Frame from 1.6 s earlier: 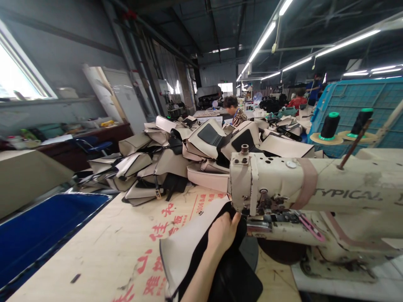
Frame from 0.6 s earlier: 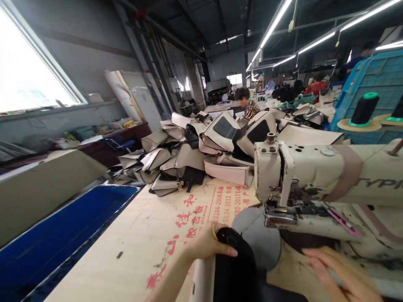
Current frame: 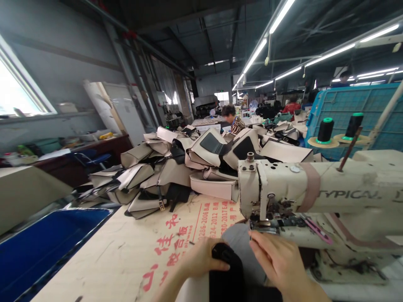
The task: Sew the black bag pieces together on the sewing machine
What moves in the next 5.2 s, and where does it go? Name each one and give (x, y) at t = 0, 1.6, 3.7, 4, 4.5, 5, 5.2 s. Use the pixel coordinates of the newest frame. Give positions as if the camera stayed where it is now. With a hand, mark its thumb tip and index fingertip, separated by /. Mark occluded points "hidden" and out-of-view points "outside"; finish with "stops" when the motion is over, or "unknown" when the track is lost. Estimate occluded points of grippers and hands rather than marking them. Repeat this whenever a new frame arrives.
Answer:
black and beige bag with buckle strap: (220, 279) outside outside outside outside outside outside
right hand: (258, 250)/(253, 239) outside/(203, 289) (276, 292)/(255, 268) (261, 265)/(249, 254) (262, 273)/(252, 259) (257, 281)/(253, 280) (257, 282)/(261, 286)

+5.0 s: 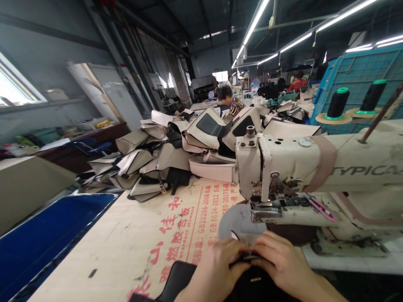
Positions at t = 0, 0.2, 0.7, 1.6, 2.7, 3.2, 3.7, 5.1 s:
black and beige bag with buckle strap: (242, 285) (245, 283) (248, 276) (239, 279) (226, 251) (221, 227) (221, 235) (209, 232)
left hand: (250, 267)/(253, 258) (249, 247)/(249, 247) (246, 258)/(255, 243) (243, 241)/(248, 247) (238, 220)/(227, 229) unknown
right hand: (254, 259)/(251, 258) (254, 259)/(258, 262) (254, 251)/(269, 259) (250, 239)/(248, 246) (252, 224)/(253, 237) (254, 211)/(246, 216) stops

